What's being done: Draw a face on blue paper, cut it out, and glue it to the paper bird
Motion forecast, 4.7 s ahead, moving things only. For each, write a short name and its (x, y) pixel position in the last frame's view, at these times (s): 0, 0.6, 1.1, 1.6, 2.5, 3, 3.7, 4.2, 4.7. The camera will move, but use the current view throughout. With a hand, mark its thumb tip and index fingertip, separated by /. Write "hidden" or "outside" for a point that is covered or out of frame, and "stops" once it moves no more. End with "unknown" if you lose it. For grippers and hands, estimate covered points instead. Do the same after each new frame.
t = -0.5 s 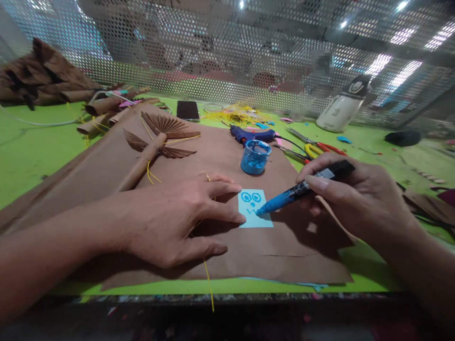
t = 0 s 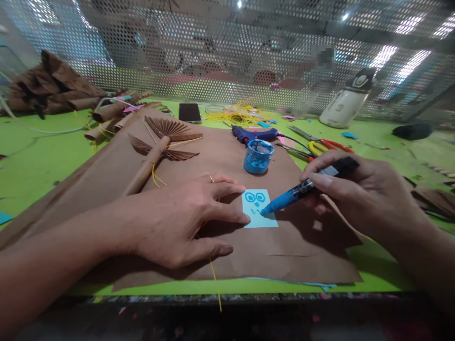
blue and black marker pen: (309, 186) (310, 181) (309, 181) (317, 175) (291, 116) (279, 130) (308, 170) (298, 179) (303, 181)
right hand: (308, 177)/(307, 180) (310, 171)/(310, 176) (307, 172)/(308, 178) (319, 163)/(320, 167) (294, 98)/(300, 112) (273, 126)/(282, 136) (308, 159)/(311, 164) (297, 169)/(299, 176) (300, 170)/(302, 173)

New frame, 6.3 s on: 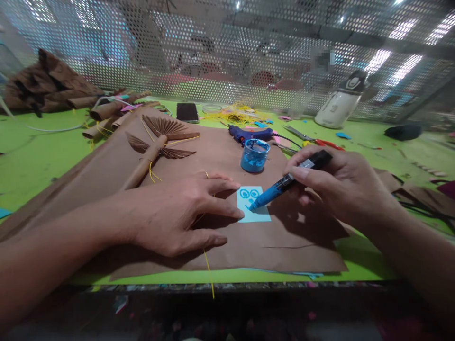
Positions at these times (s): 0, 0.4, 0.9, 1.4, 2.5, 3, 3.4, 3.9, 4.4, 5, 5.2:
blue and black marker pen: (290, 178) (290, 177) (291, 179) (291, 178) (291, 178) (294, 176) (303, 169) (293, 176) (314, 159) (308, 120) (288, 115)
right hand: (286, 170)/(289, 175) (287, 168)/(289, 174) (285, 171)/(289, 176) (288, 169)/(292, 175) (286, 168)/(291, 177) (291, 163)/(296, 175) (301, 159)/(304, 166) (289, 167)/(293, 175) (316, 146)/(319, 154) (316, 103)/(318, 113) (286, 103)/(292, 117)

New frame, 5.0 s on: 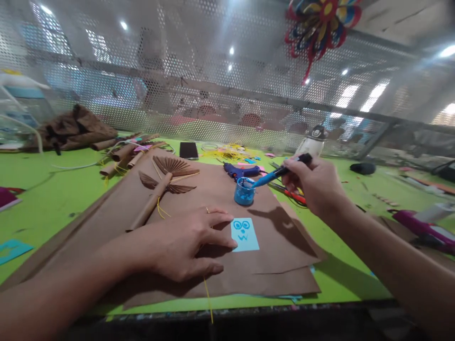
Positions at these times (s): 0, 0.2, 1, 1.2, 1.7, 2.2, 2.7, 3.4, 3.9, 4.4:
blue and black marker pen: (282, 170) (269, 165) (302, 174) (286, 204) (278, 212) (277, 213) (277, 210) (278, 210) (280, 211) (283, 211)
right hand: (285, 161)/(287, 167) (267, 158)/(272, 167) (303, 167)/(304, 174) (289, 191)/(291, 196) (277, 203)/(280, 207) (275, 204)/(278, 209) (275, 201)/(279, 206) (275, 201)/(279, 207) (278, 204)/(281, 207) (282, 206)/(281, 205)

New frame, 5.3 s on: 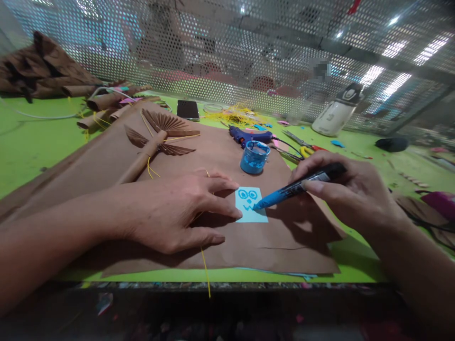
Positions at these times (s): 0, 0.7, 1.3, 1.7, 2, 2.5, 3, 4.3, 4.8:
blue and black marker pen: (299, 187) (306, 181) (302, 186) (301, 188) (301, 188) (301, 188) (309, 179) (301, 188) (305, 181)
right hand: (299, 184)/(295, 182) (308, 175)/(306, 173) (301, 183)/(300, 182) (301, 186)/(299, 186) (301, 185)/(299, 184) (301, 187)/(299, 187) (311, 175)/(310, 174) (299, 184)/(300, 186) (307, 177)/(305, 175)

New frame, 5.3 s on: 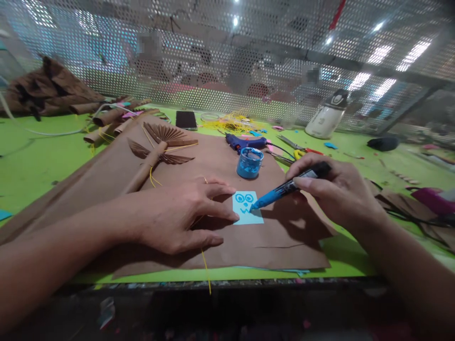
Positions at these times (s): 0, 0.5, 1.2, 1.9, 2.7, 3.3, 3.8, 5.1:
blue and black marker pen: (291, 186) (290, 186) (290, 186) (291, 185) (289, 190) (289, 189) (299, 166) (283, 133)
left hand: (220, 237)/(236, 225) (221, 237)/(237, 224) (222, 238)/(237, 224) (223, 237)/(238, 224) (223, 237)/(238, 223) (223, 238)/(237, 225) (222, 237)/(236, 224) (218, 246)/(235, 226)
right hand: (291, 181)/(291, 180) (288, 183)/(288, 183) (290, 183)/(290, 184) (289, 183)/(289, 183) (289, 185)/(287, 186) (289, 185)/(287, 186) (307, 161)/(304, 158) (278, 124)/(284, 130)

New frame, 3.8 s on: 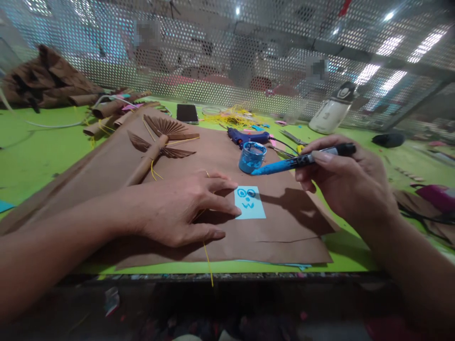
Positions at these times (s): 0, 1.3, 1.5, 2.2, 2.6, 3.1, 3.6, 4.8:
blue and black marker pen: (304, 160) (288, 125) (305, 130) (297, 174) (294, 177) (289, 179) stops
left hand: (223, 231)/(238, 218) (219, 240)/(236, 220) (218, 236)/(236, 219) (223, 231)/(238, 219) stops
right hand: (311, 155)/(309, 152) (283, 116)/(288, 123) (307, 115)/(308, 128) (293, 166)/(296, 169) (291, 169)/(293, 172) (285, 172)/(287, 176) stops

